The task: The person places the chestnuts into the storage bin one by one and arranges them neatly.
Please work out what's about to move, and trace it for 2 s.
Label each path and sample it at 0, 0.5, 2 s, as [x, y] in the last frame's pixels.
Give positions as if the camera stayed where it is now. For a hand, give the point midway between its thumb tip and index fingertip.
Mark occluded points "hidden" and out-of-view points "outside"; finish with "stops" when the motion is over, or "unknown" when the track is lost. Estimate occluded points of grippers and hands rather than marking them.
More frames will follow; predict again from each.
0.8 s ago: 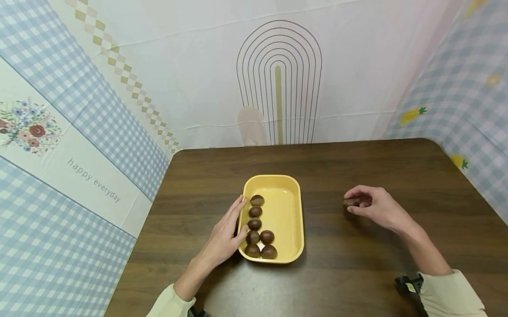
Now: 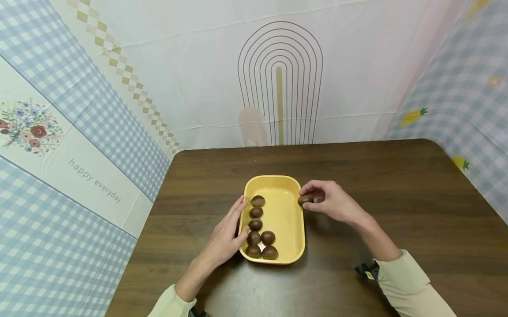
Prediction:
brown chestnut: [306, 201] [283, 205] [267, 221]
right hand: [304, 201] [282, 206] [266, 223]

